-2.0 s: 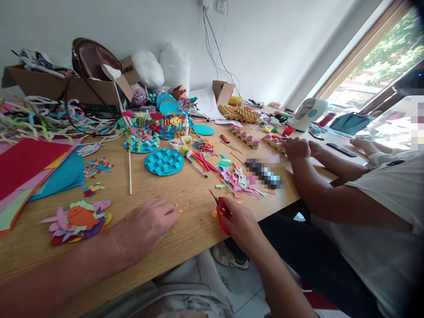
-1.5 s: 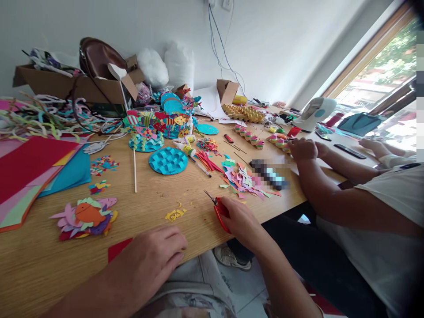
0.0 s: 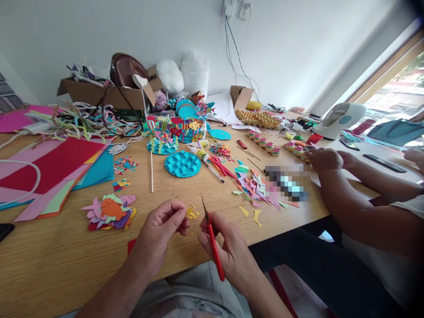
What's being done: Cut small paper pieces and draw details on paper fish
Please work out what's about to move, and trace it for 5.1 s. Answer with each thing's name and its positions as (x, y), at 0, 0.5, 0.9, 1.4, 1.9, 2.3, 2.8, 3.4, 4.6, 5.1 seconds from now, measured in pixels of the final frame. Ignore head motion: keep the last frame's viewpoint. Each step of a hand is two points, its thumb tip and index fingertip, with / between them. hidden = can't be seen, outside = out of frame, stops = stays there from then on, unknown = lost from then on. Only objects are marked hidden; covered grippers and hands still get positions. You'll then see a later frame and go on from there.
red-handled scissors: (211, 235) (202, 240) (203, 239) (203, 239) (204, 239) (204, 237) (211, 215) (208, 212) (202, 240) (202, 239)
left hand: (190, 211)/(189, 217) (195, 214)/(192, 217) (196, 214)/(194, 219) (194, 214)/(190, 217) (192, 213)/(188, 216) (188, 214)/(185, 213) (191, 220)/(189, 217) (194, 218)/(194, 226) (191, 217)/(190, 223) (188, 214)/(186, 220)
right hand: (197, 233)/(205, 238) (194, 237)/(205, 246) (193, 236)/(206, 247) (195, 239)/(211, 252) (196, 243)/(213, 253) (196, 238)/(213, 249) (196, 224)/(201, 222) (194, 217)/(197, 216) (194, 241)/(209, 250) (194, 244)/(213, 253)

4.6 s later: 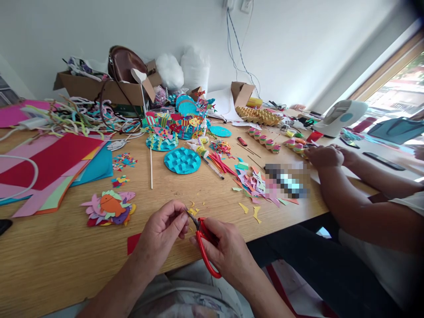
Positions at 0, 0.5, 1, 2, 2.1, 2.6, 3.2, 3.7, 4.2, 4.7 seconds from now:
red-handled scissors: (201, 236) (202, 235) (202, 234) (202, 235) (202, 235) (203, 235) (204, 236) (214, 225) (222, 219) (242, 215)
small yellow paper piece: (187, 212) (186, 211) (187, 211) (188, 212) (188, 212) (187, 212) (185, 212) (128, 176) (118, 176) hidden
left hand: (191, 214)/(190, 219) (188, 211)/(186, 216) (189, 213)/(186, 218) (190, 215)/(190, 219) (191, 216)/(191, 220) (190, 215)/(190, 220) (187, 214)/(184, 219) (130, 181)/(127, 185) (119, 177)/(117, 183) (156, 213)/(150, 222)
right hand: (194, 238)/(209, 246) (194, 240)/(213, 249) (194, 239)/(212, 248) (195, 240)/(208, 246) (195, 239)/(208, 247) (193, 239)/(210, 249) (195, 239)/(211, 252) (214, 225)/(218, 233) (221, 222)/(224, 229) (242, 216)/(239, 219)

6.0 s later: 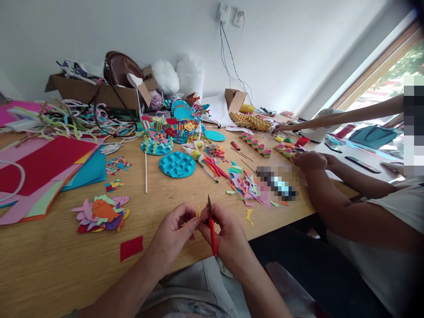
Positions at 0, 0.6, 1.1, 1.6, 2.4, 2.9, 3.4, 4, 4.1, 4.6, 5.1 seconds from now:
red-handled scissors: (211, 225) (207, 221) (210, 212) (213, 208) (196, 240) (197, 240) stops
yellow paper scrap: (197, 214) (192, 218) (190, 218) (191, 216) (187, 213) (188, 215) (187, 217) (188, 217) (188, 217) (190, 217) (186, 216)
left hand: (202, 217)/(200, 222) (189, 223)/(188, 232) (191, 222)/(187, 220) (195, 219)/(194, 223) (188, 216)/(189, 224) (189, 217)/(189, 224) (186, 216)/(186, 224) (188, 216)/(184, 218) (189, 217)/(185, 219) (191, 219)/(186, 222) (188, 218)/(183, 219)
right hand: (198, 223)/(205, 225) (193, 223)/(198, 225) (192, 218)/(198, 216) (195, 208)/(201, 210) (183, 241)/(196, 248) (184, 242)/(202, 252) (185, 242)/(205, 253) (185, 242)/(203, 251) (185, 241)/(201, 250) (186, 243)/(205, 250) (187, 243)/(207, 251)

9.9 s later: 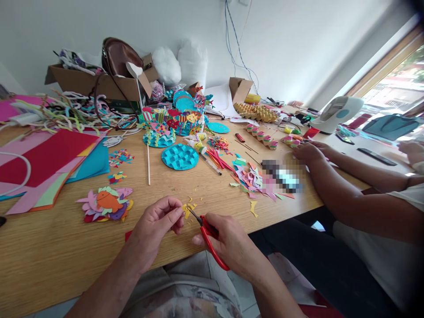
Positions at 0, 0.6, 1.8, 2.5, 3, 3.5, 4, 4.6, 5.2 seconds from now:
red-handled scissors: (205, 231) (200, 206) (200, 203) (198, 205) (202, 226) (197, 228) (199, 229) (212, 219) (218, 214)
yellow paper scrap: (185, 208) (188, 208) (186, 210) (186, 209) (182, 201) (184, 203) (183, 204) (118, 176) (108, 172)
left hand: (186, 209)/(183, 215) (191, 217)/(188, 221) (187, 211)/(185, 216) (185, 213)/(185, 222) (182, 203)/(183, 210) (186, 204)/(190, 209) (185, 208)/(191, 212) (122, 180)/(117, 186) (110, 175)/(111, 177)
right hand: (194, 235)/(211, 241) (191, 216)/(192, 213) (189, 210)/(191, 209) (190, 213)/(190, 211) (191, 223)/(205, 233) (186, 228)/(201, 236) (186, 231)/(206, 240) (206, 217)/(216, 227) (217, 214)/(221, 222)

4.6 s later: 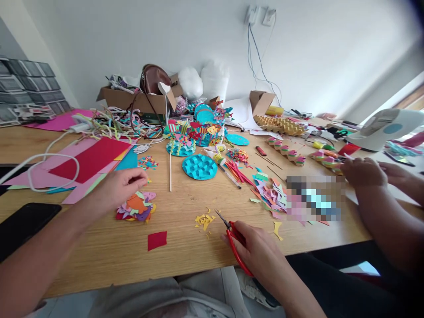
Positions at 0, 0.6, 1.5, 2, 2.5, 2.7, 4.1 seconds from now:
red-handled scissors: (231, 234) (237, 230) (286, 236) (280, 234) (258, 227) (246, 225) (225, 210)
yellow paper scrap: (148, 180) (138, 176) hidden hidden hidden hidden hidden
forked yellow paper scrap: (278, 229) (278, 229) (278, 229) (274, 227) (238, 212) (226, 210) (209, 216)
left hand: (151, 185)/(146, 189) (139, 178)/(139, 181) (177, 201)/(178, 202) (176, 203)/(177, 206) (186, 215)/(191, 220) (204, 224)/(208, 223) (199, 216)/(203, 210)
right hand: (225, 231)/(235, 244) (237, 230)/(241, 239) (286, 238)/(288, 240) (280, 235)/(280, 240) (245, 220)/(246, 225) (236, 220)/(236, 224) (220, 215)/(220, 218)

